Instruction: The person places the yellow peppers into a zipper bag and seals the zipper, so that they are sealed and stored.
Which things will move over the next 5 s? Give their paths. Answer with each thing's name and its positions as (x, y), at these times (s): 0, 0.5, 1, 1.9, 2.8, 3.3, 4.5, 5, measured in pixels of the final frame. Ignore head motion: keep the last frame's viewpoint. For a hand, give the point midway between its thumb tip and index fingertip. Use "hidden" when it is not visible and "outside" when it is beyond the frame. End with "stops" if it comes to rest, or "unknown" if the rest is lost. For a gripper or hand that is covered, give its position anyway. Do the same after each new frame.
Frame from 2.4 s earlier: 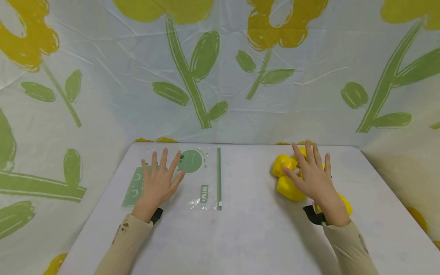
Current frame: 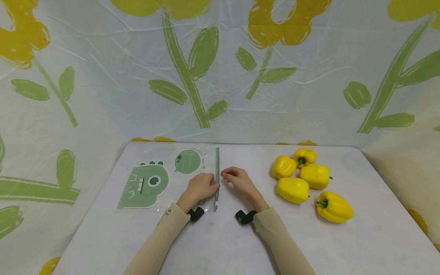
small yellow bell pepper: (284, 167) (284, 167) (284, 167) (284, 167) (284, 167) (284, 167) (259, 168) (252, 169)
right hand: (224, 175) (222, 177) (221, 179) (221, 179) (236, 165) (280, 151) (260, 163) (254, 170)

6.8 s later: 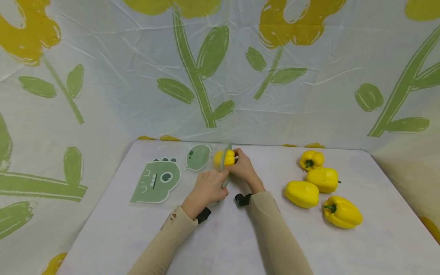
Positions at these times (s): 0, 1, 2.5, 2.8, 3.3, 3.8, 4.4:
small yellow bell pepper: (225, 158) (222, 160) (215, 159) stops
right hand: (229, 161) (227, 164) (226, 164) (225, 164) (223, 161) (244, 159) (300, 177)

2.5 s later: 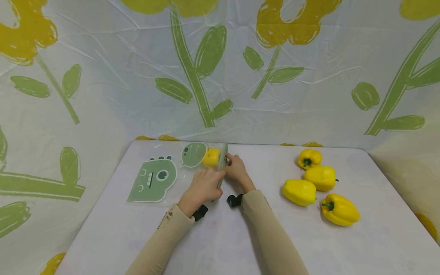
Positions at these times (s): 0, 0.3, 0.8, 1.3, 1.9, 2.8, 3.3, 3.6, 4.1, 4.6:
yellow bell pepper: (299, 192) (299, 192) (299, 192) (299, 192) (299, 192) (298, 189) (283, 168) (265, 155) (234, 163) (226, 168)
right hand: (224, 163) (224, 164) (221, 161) (242, 159) (298, 176) (300, 190) (287, 168) (269, 155) (237, 163) (228, 170)

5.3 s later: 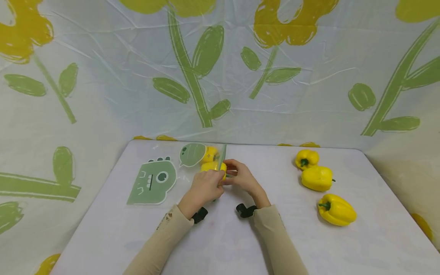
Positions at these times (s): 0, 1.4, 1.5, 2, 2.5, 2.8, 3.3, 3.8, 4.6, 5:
yellow bell pepper: (214, 169) (206, 168) (206, 168) (206, 168) (204, 167) (205, 168) (202, 168) stops
right hand: (222, 173) (218, 172) (218, 171) (219, 173) (223, 174) (223, 175) (221, 174) (221, 173) (305, 155) (336, 192)

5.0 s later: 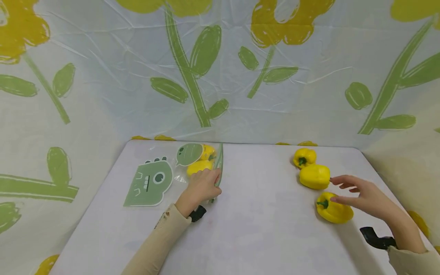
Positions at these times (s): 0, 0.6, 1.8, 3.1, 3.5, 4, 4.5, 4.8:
yellow bell pepper: (335, 209) (332, 208) (252, 146) (220, 159) (219, 159) (218, 159) (214, 159) (214, 159)
right hand: (334, 191) (327, 210) (256, 144) (225, 160) (226, 162) (226, 162) (222, 157) (222, 157)

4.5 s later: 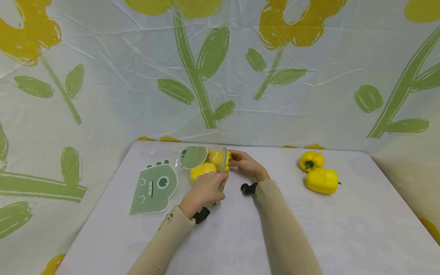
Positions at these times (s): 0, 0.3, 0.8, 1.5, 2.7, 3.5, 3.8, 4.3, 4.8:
yellow bell pepper: (322, 181) (322, 181) (322, 181) (322, 181) (322, 181) (323, 180) (331, 175) (309, 141) (254, 148)
right hand: (227, 159) (228, 159) (227, 157) (231, 156) (342, 163) (331, 179) (340, 175) (318, 141) (262, 148)

